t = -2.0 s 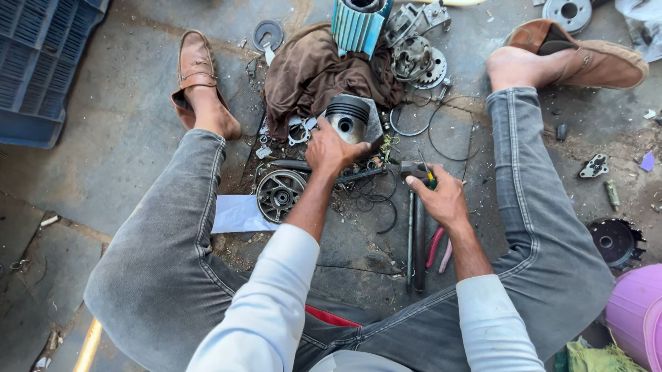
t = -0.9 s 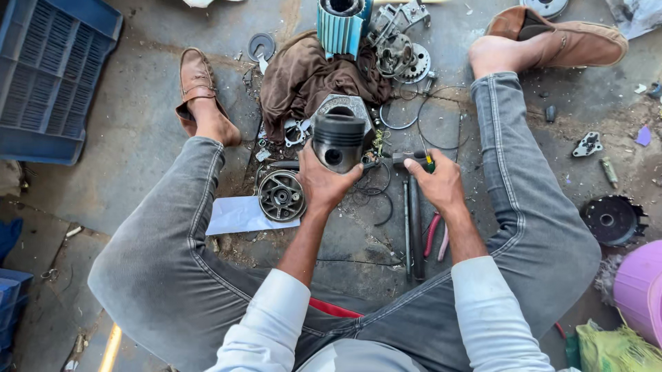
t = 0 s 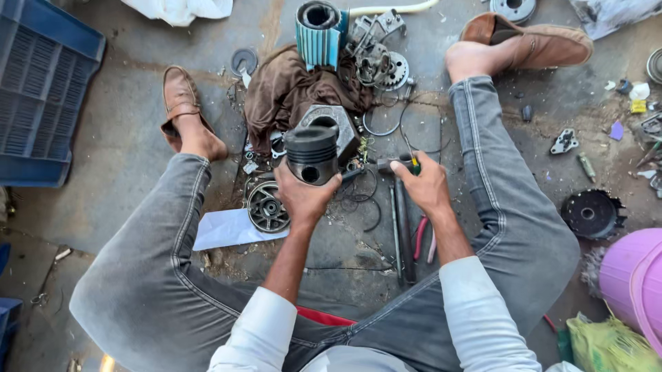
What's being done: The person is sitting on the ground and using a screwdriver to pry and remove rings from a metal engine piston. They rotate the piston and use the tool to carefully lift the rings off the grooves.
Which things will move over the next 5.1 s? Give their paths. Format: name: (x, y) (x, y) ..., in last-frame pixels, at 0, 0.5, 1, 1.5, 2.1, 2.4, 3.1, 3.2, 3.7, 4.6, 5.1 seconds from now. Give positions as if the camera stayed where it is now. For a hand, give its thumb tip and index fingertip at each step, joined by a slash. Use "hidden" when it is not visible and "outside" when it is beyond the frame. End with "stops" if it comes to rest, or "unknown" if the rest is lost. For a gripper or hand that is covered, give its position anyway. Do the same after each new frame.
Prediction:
metal engine piston: (311, 155) (328, 170) (331, 174) (315, 175) (326, 168) (330, 167) stops
green-handled screwdriver: (413, 160) (409, 161) (405, 166) (401, 169) (383, 187) (391, 245) (363, 252) stops
long steel punch rod: (396, 236) (396, 236) (396, 236) (396, 236) (396, 236) (396, 236) (396, 236) (396, 236) (377, 235) (332, 182) (323, 184)
left hand: (337, 181)/(292, 163) (329, 185)/(331, 179) (308, 189)/(338, 175) (323, 185)/(315, 181) (346, 182)/(310, 173) (350, 182)/(312, 171) (356, 191)/(310, 175) stops
right hand: (394, 166)/(404, 161) (389, 166)/(398, 161) (385, 172)/(391, 165) (387, 177)/(394, 167) (386, 196)/(394, 188) (383, 234)/(396, 219) (400, 228)/(407, 227) (397, 227)/(408, 226) (372, 229)/(388, 227) (333, 180)/(339, 168) (325, 180)/(327, 171)

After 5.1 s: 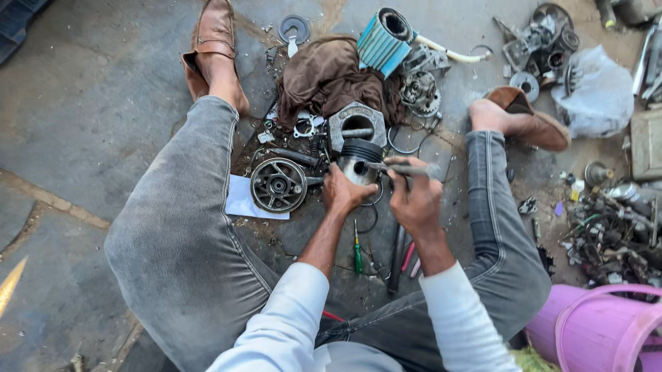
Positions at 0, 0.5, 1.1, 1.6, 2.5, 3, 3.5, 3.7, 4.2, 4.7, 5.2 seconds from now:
metal engine piston: (359, 162) (359, 159) (360, 161) (360, 162) (359, 164) (349, 160) (360, 158) (347, 158) (354, 158) (355, 140) (357, 152)
long steel punch rod: (403, 168) (412, 172) (402, 173) (412, 171) (409, 185) (430, 207) (390, 242) (398, 234) (401, 235) (403, 227) (404, 226)
left hand: (376, 187)/(332, 160) (375, 186)/(332, 162) (375, 188)/(332, 162) (376, 188)/(335, 165) (375, 188)/(334, 161) (348, 169)/(348, 171) (342, 168)/(359, 169) (349, 174)/(344, 170) (371, 180)/(332, 158) (373, 166)/(330, 145) (365, 167)/(330, 151)
right hand: (394, 167)/(404, 159) (391, 175)/(395, 168) (405, 172)/(415, 167) (407, 169)/(416, 166) (410, 182)/(414, 175) (434, 195)/(435, 196) (385, 212)/(395, 211) (398, 202)/(408, 204) (401, 203)/(412, 205) (406, 198)/(414, 202) (406, 198)/(416, 202)

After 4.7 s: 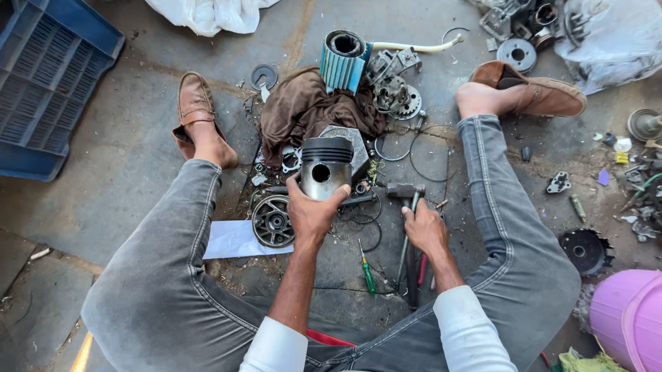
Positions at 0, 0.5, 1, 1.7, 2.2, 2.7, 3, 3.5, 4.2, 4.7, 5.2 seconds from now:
metal engine piston: (326, 168) (335, 178) (338, 177) (320, 174) (324, 179) (334, 197) (338, 204) (371, 223) (394, 221) (399, 216) (396, 225)
long steel punch rod: (408, 239) (407, 238) (407, 234) (410, 233) (395, 246) (397, 248) (399, 254) (395, 284) stops
left hand: (346, 190)/(307, 177) (342, 191)/(312, 181) (345, 187)/(311, 171) (315, 174)/(300, 170) (296, 178)/(321, 183) (288, 203)/(348, 201) (286, 214)/(353, 206) (370, 251)/(347, 215) (393, 257)/(360, 207) (392, 255)/(357, 197) (406, 261)/(373, 200)
right hand: (406, 207)/(417, 209) (405, 208)/(419, 209) (405, 204)/(417, 203) (406, 198)/(418, 200) (386, 218)/(399, 214) (390, 228)/(397, 224) (391, 228)/(402, 225) (460, 208)/(429, 169) (436, 215)/(413, 180) (439, 203)/(426, 182) (438, 202)/(406, 192)

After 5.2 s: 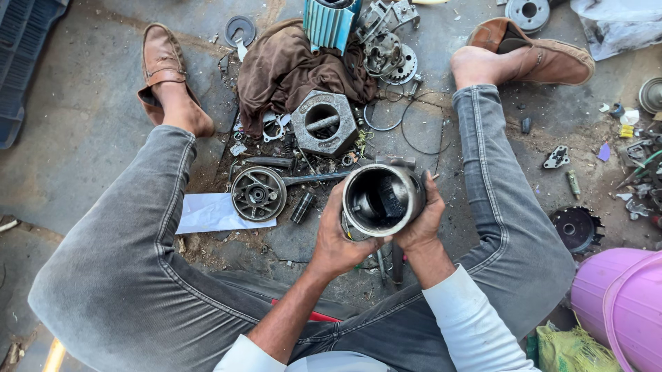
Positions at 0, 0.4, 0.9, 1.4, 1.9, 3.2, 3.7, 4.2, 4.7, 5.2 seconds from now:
metal engine piston: (383, 199) (396, 202) (393, 194) (378, 193) (382, 194) (373, 196) (344, 197) (317, 209) (316, 227) (327, 226)
green-handled screwdriver: (355, 252) (355, 252) (355, 252) (355, 252) (355, 252) (355, 252) (355, 252) (355, 252) (349, 235) (372, 207)
left hand: (390, 240)/(358, 175) (393, 240)/(359, 178) (399, 238)/(355, 167) (391, 229)/(341, 164) (385, 236)/(345, 164) (373, 233)/(321, 164) (339, 208)/(328, 183) (332, 215)/(303, 205) (339, 235)/(292, 232) (349, 235)/(302, 226)
right hand: (430, 174)/(397, 163) (416, 183)/(389, 171) (399, 192)/(363, 182) (387, 204)/(343, 203) (398, 196)/(368, 188) (424, 181)/(407, 168) (369, 220)/(379, 188) (358, 208)/(358, 203) (347, 243)/(359, 234) (376, 217)/(380, 216)

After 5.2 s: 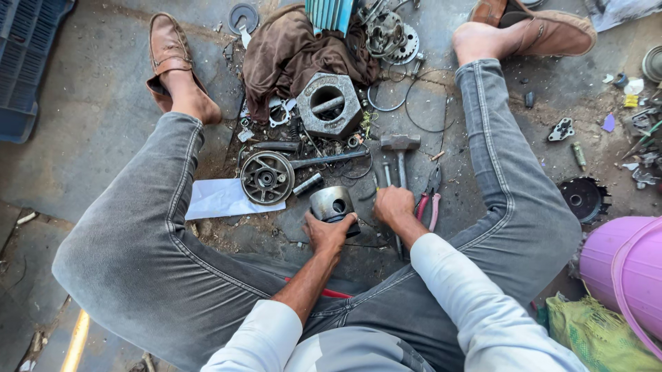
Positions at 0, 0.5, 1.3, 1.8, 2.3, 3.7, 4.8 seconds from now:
metal engine piston: (333, 209) (354, 192) (325, 187) (334, 187) (348, 193) (367, 197) (367, 200)
green-handled screwdriver: (376, 190) (397, 196) stops
pliers with yellow and red handles: hidden hidden (529, 296) (529, 296) hidden (427, 183) (417, 198)
left hand: (355, 216)/(308, 209) (373, 206)/(327, 192) (350, 193)/(318, 171) (349, 202)/(322, 179) (365, 212)/(335, 190) (402, 198)/(401, 201) (392, 225)/(340, 197)
right hand: (381, 200)/(385, 200) (404, 169)/(420, 170) outside (583, 304)/(606, 303) (508, 302)/(520, 293) (430, 191)/(411, 205) (412, 210)/(418, 200)

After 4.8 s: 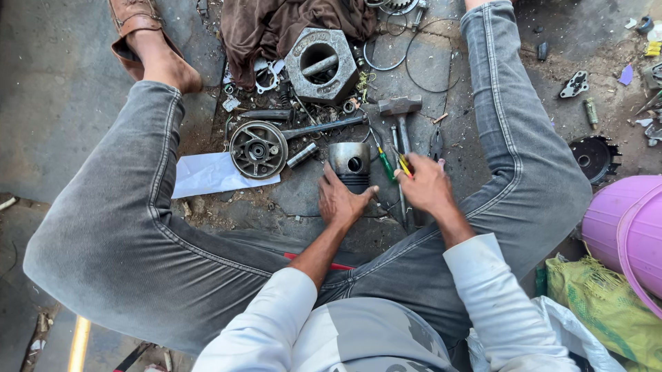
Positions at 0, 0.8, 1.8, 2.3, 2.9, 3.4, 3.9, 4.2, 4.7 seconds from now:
pliers with yellow and red handles: (401, 162) (377, 161) (366, 159) (366, 157) (362, 158) (358, 159) (358, 160) (359, 159) (361, 156)
left hand: (376, 191)/(322, 162) (378, 188)/(327, 157) (380, 187)/(330, 157) (381, 186)/(330, 156) (382, 186)/(331, 155) (383, 184)/(332, 154) (384, 184)/(333, 153) stops
right hand: (396, 175)/(403, 163) (401, 175)/(404, 154) (384, 151)/(391, 143) (389, 151)/(396, 140) (383, 157)/(390, 144) (379, 147)/(387, 139) stops

